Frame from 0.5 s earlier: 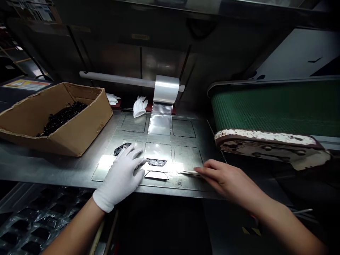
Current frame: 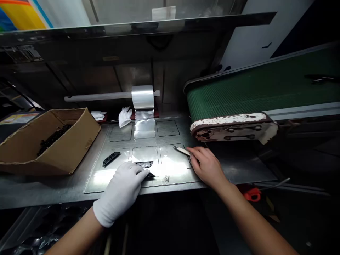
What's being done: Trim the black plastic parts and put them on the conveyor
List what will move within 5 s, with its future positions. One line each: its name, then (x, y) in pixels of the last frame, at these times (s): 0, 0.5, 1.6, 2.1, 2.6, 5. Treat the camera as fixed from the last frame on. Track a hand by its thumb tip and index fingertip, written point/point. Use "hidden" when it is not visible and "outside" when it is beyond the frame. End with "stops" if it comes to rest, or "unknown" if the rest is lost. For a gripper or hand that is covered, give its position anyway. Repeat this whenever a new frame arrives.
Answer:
cream-handled craft knife: (182, 151) (185, 153) (192, 156) stops
black trapezoid plastic part: (149, 175) (130, 191) outside outside hidden hidden
left hand: (140, 177)/(150, 176) (133, 196)/(134, 199) outside outside (134, 182)/(137, 173) (151, 195)/(171, 200)
right hand: (193, 155)/(186, 149) (196, 159)/(190, 153) (142, 241)/(141, 242) (142, 242)/(140, 242) (144, 241)/(139, 242) (182, 232)/(177, 241)

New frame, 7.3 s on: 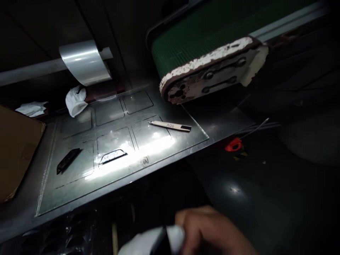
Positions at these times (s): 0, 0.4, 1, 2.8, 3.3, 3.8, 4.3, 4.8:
cream-handled craft knife: (171, 125) (171, 125) (171, 125) (171, 125) (156, 148) (147, 218) (145, 222) (148, 226)
black trapezoid plastic part: hidden (156, 239) (153, 228) hidden (104, 224) (125, 235) (131, 237) (133, 235)
small black plastic sprue: hidden (173, 237) (166, 216) (42, 160) hidden hidden hidden hidden

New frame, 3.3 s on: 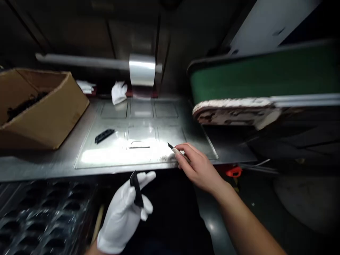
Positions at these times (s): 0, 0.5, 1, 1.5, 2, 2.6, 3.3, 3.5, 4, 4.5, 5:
cream-handled craft knife: (176, 151) (159, 200) (155, 203) (156, 207) (155, 211) (154, 213) (163, 199) (163, 200) (162, 198) (174, 191) (162, 208)
black trapezoid plastic part: (137, 189) (149, 201) (150, 206) (151, 205) (151, 208) (151, 207) (157, 214) (159, 214) (158, 213) (153, 203) (146, 199)
left hand: (136, 187)/(145, 177) (143, 195)/(157, 185) (147, 199)/(161, 191) (147, 197)/(163, 192) (146, 199)/(161, 196) (147, 199)/(162, 195) (156, 210)/(169, 205) (160, 209)/(169, 204) (162, 206)/(169, 207) (149, 199)/(157, 196) (143, 201)/(147, 191)
right hand: (177, 156)/(173, 152) (160, 201)/(154, 201) (161, 206)/(157, 210) (164, 209)/(160, 215) (162, 213)/(154, 212) (161, 216)/(152, 209) (172, 202)/(164, 196) (173, 203)/(166, 199) (177, 199)/(170, 197) (182, 197)/(169, 182) (170, 209)/(166, 205)

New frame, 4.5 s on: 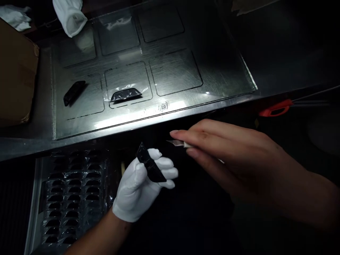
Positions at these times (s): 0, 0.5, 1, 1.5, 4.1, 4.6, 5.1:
cream-handled craft knife: (183, 145) (170, 162) (166, 159) (168, 162) (222, 58) stops
black trapezoid plastic part: (150, 164) (138, 161) (137, 160) (137, 163) (135, 139) (140, 143) (145, 158)
red air blow gun: (275, 109) (275, 109) (275, 109) (275, 109) hidden hidden (283, 115)
left hand: (144, 160)/(157, 154) (133, 165)/(140, 150) (136, 161)/(141, 147) (139, 167)/(141, 154) (135, 131)/(137, 131) (144, 142)/(141, 138) (141, 154)/(147, 145)
right hand: (193, 152)/(171, 135) (176, 167)/(171, 162) (186, 163)/(181, 168) (185, 167)/(177, 168) unknown

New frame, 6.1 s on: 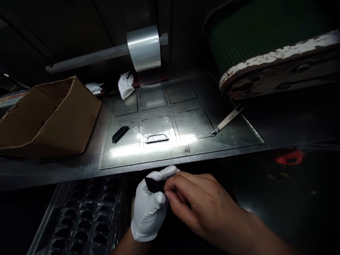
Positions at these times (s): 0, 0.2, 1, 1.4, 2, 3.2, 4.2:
cream-handled craft knife: (228, 120) (228, 120) (228, 120) (225, 121) (204, 124) (161, 130) (203, 116)
black trapezoid plastic part: (157, 138) (157, 138) (158, 138) (156, 138) (156, 138) (156, 138) (154, 145)
black trapezoid plastic part: (155, 185) (153, 176) (153, 128) stops
left hand: (164, 191)/(166, 174) (165, 183)/(164, 162) (155, 153)/(158, 143) (148, 152)/(148, 140) (143, 152)/(143, 142) (143, 137)/(147, 132) (149, 141)/(157, 147)
right hand: (170, 193)/(168, 195) (167, 184)/(167, 186) (161, 126)/(165, 128) (223, 119)/(226, 126) (216, 117)/(206, 114) (165, 129)/(163, 129) (219, 118)/(211, 115)

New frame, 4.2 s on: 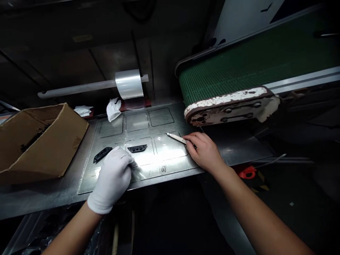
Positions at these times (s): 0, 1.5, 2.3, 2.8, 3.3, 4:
cream-handled craft knife: (178, 138) hidden (185, 141) stops
black trapezoid plastic part: (133, 166) outside hidden hidden hidden hidden
black trapezoid plastic part: (138, 149) (138, 149) (138, 149) (139, 149) (138, 146) (141, 141)
left hand: (129, 163)/(136, 168) outside outside (137, 156)/(141, 152) (133, 144)/(138, 145) (137, 141)/(143, 140)
right hand: (189, 140)/(184, 137) (143, 226)/(145, 228) (144, 226)/(144, 231) (148, 225)/(145, 228) stops

